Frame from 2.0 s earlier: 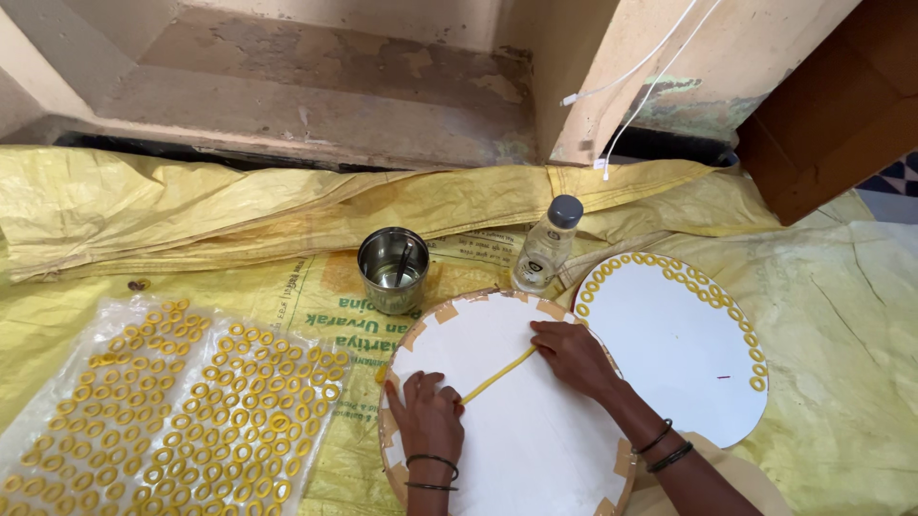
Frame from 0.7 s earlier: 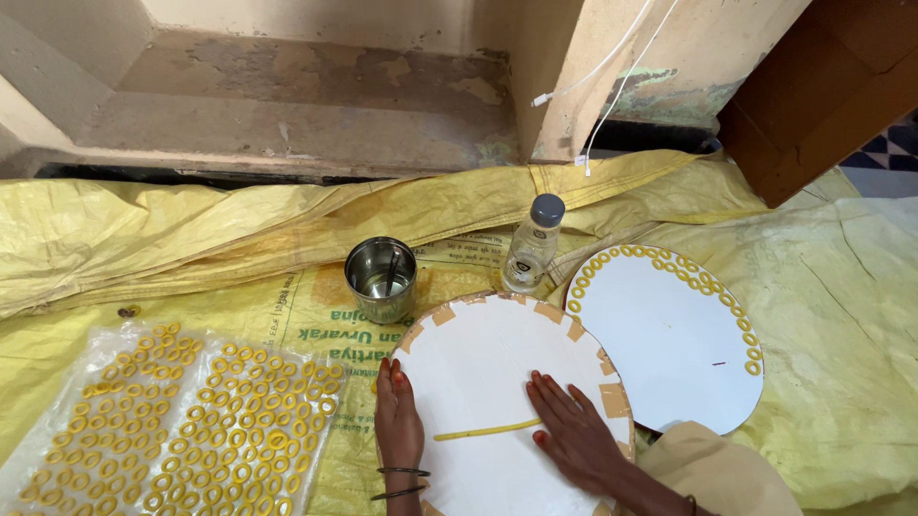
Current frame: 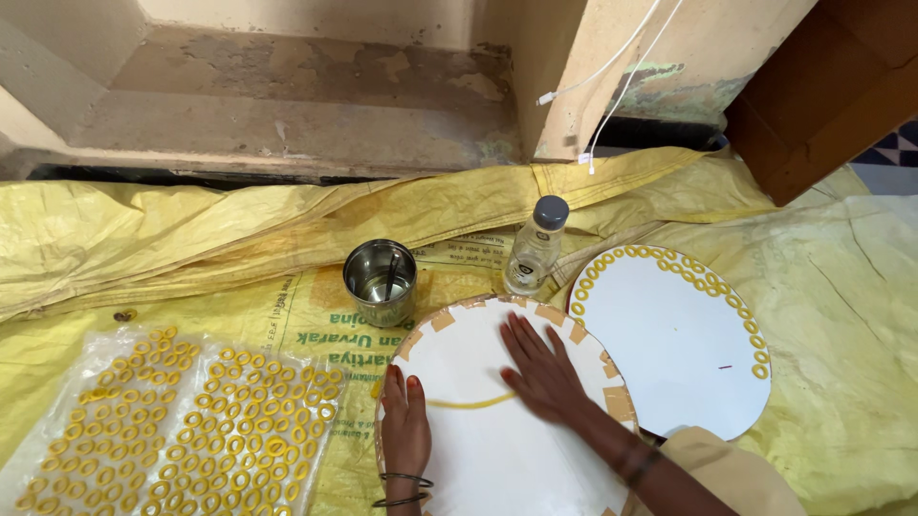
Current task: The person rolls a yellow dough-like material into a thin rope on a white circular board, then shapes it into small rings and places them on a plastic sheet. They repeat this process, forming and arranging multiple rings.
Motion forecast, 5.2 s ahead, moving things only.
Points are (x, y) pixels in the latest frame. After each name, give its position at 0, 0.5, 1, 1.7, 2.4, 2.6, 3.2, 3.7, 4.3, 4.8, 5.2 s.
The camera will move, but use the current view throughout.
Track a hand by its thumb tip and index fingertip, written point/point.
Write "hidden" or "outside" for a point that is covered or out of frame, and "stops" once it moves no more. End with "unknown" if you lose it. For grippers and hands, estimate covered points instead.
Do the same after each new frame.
yellow dough rope: (491, 403) (494, 411) (493, 404) (486, 392) (521, 433) (505, 401) (518, 422) (503, 384) (529, 424) (496, 376) (518, 420)
left hand: (410, 379)/(391, 367) (410, 380)/(390, 368) (415, 379)/(393, 367) (416, 376)/(392, 366) (420, 374)/(395, 363) (418, 373)/(394, 363) (417, 371)/(395, 360) (411, 373)/(393, 362) (403, 375)/(391, 364) (383, 375)/(383, 359) (385, 373)/(386, 360)
right hand: (502, 370)/(504, 324) (513, 372)/(517, 327) (508, 368)/(509, 323) (469, 346)/(476, 304) (502, 438)/(501, 388) (456, 383)/(461, 339) (475, 431)/(471, 384) (427, 359)/(433, 318) (460, 454)/(453, 402) (402, 351)/(405, 306) (440, 463)/(431, 415)

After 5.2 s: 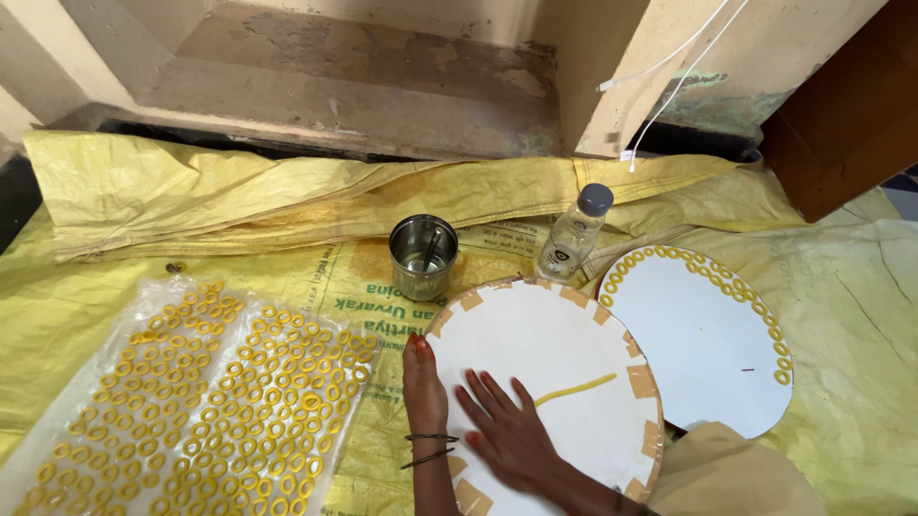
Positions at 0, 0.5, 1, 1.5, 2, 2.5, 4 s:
yellow dough rope: (545, 398) (524, 367) (542, 397) (518, 366) (535, 397) (522, 376) (523, 388)
left hand: (420, 342)/(418, 332) (416, 342)/(410, 332) (408, 344)/(404, 334) (401, 348)/(395, 335) (425, 340)/(422, 327) (434, 340)/(425, 330) (438, 343)/(427, 336)
right hand: (467, 432)/(460, 388) (428, 361)/(424, 317) (464, 456)/(453, 409) (420, 355)/(416, 315) (491, 403)/(487, 358) (470, 366)/(468, 325) (514, 361)/(514, 316)

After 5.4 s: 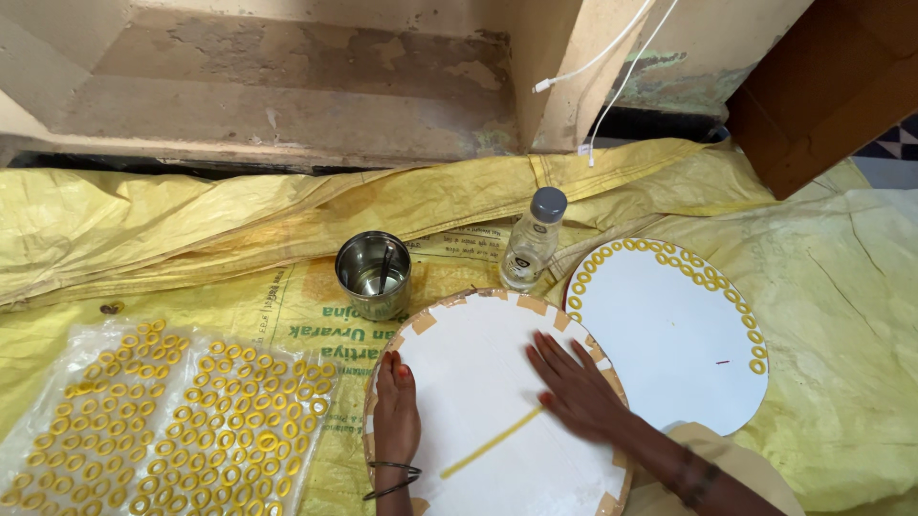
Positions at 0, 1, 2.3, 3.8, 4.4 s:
yellow dough rope: (512, 429) (501, 412) (488, 378) (513, 421) (503, 404)
right hand: (535, 396)/(528, 346) (512, 367)/(510, 319) (458, 333)/(455, 292) (487, 424)/(486, 375) (467, 398)/(469, 348)

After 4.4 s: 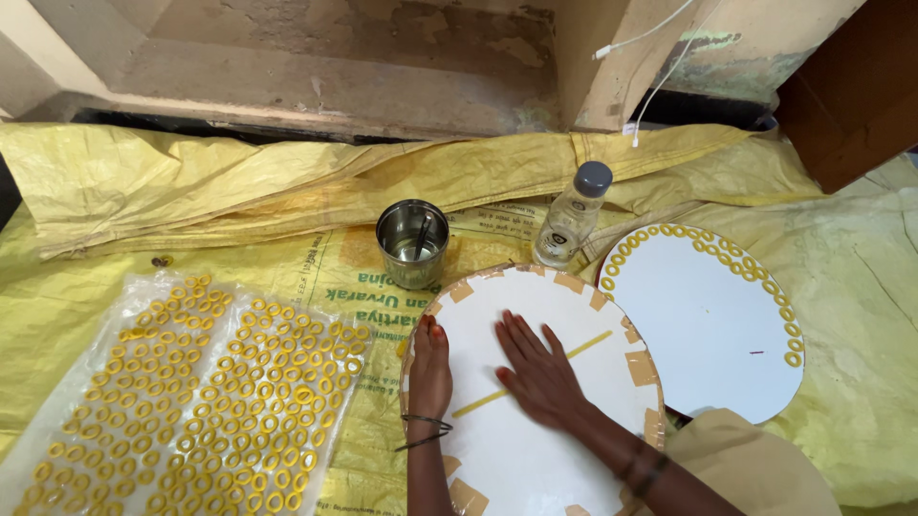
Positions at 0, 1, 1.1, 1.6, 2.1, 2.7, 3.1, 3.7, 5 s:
yellow dough rope: (532, 377) (548, 395) (555, 396) (524, 358) (554, 400) (526, 368) (534, 388) (528, 388) (546, 416)
left hand: (436, 326)/(426, 316) (431, 322)/(426, 312) (430, 324)/(427, 312) (420, 324)/(421, 309) (414, 324)/(421, 309) (406, 323)/(411, 308) (403, 326)/(403, 315) (400, 326)/(400, 315) (394, 327)/(402, 311)
right hand: (497, 369)/(500, 321) (488, 412)/(486, 363) (492, 419)/(490, 370) (436, 345)/(442, 299) (478, 441)/(476, 387) (437, 385)/(434, 336) (451, 420)/(449, 369) (440, 428)/(433, 380) (473, 449)/(467, 395)

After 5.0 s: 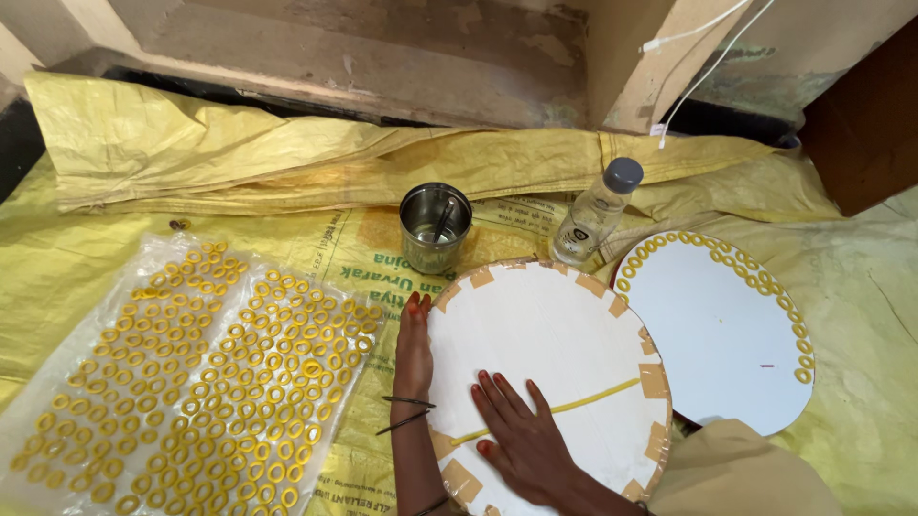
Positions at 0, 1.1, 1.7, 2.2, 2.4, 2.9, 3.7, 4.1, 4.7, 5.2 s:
yellow dough rope: (554, 410) (548, 402) (540, 383) (537, 379) (536, 354) (557, 417) (540, 381) (553, 403) (542, 388) (540, 371)
left hand: (409, 308)/(415, 295) (439, 310)/(429, 294) (443, 308)/(430, 295) (448, 312)/(431, 295) (446, 313)/(430, 296) (450, 315)/(431, 295) (451, 318)/(430, 298) (450, 319)/(427, 298) (455, 323)/(429, 300) (457, 323)/(429, 302)
right hand: (478, 437)/(476, 382) (508, 396)/(505, 348) (524, 348)/(523, 305) (516, 338)/(514, 297) (511, 288)/(509, 256) (575, 408)/(566, 360) (554, 340)/(552, 298) (580, 372)/(572, 330) (566, 349)/(563, 307) (550, 310)/(546, 275)

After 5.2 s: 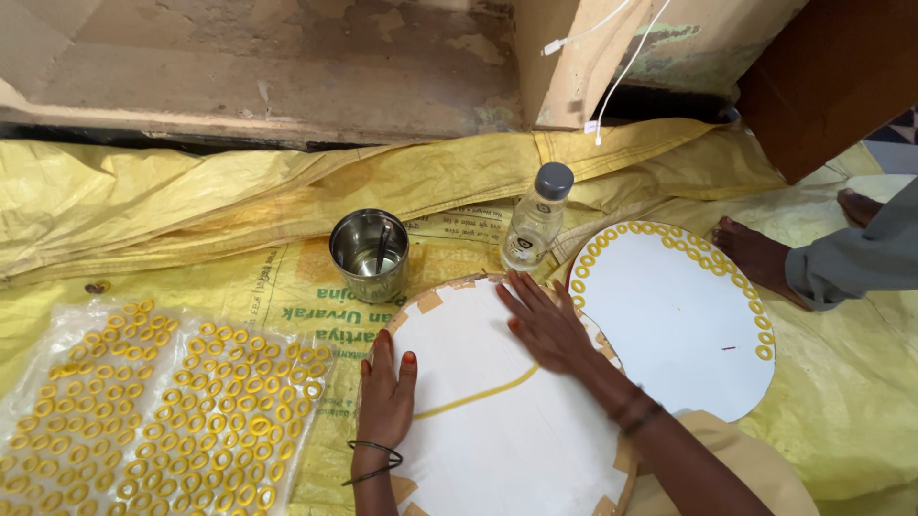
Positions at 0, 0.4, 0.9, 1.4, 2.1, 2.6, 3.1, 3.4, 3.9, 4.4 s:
yellow dough rope: (505, 387) (495, 381) (509, 407) (501, 389) (487, 367) (502, 437) (472, 385) (472, 421) (483, 420) (533, 384)
left hand: (409, 352)/(381, 331) (413, 353)/(383, 330) (414, 351)/(383, 330) (411, 349)/(382, 329) (401, 344)/(380, 324) (380, 344)/(371, 325) (367, 340)/(363, 323) (367, 341)/(364, 325) (381, 376)/(375, 358) (446, 395)/(458, 390)
right hand: (507, 322)/(500, 285) (473, 341)/(465, 301) (496, 369)/(491, 324) (445, 384)/(442, 335) (417, 331)/(414, 290) (444, 488)/(425, 435) (391, 374)/(384, 328) (395, 455)/(391, 404) (439, 454)/(431, 433) (479, 375)/(469, 372)

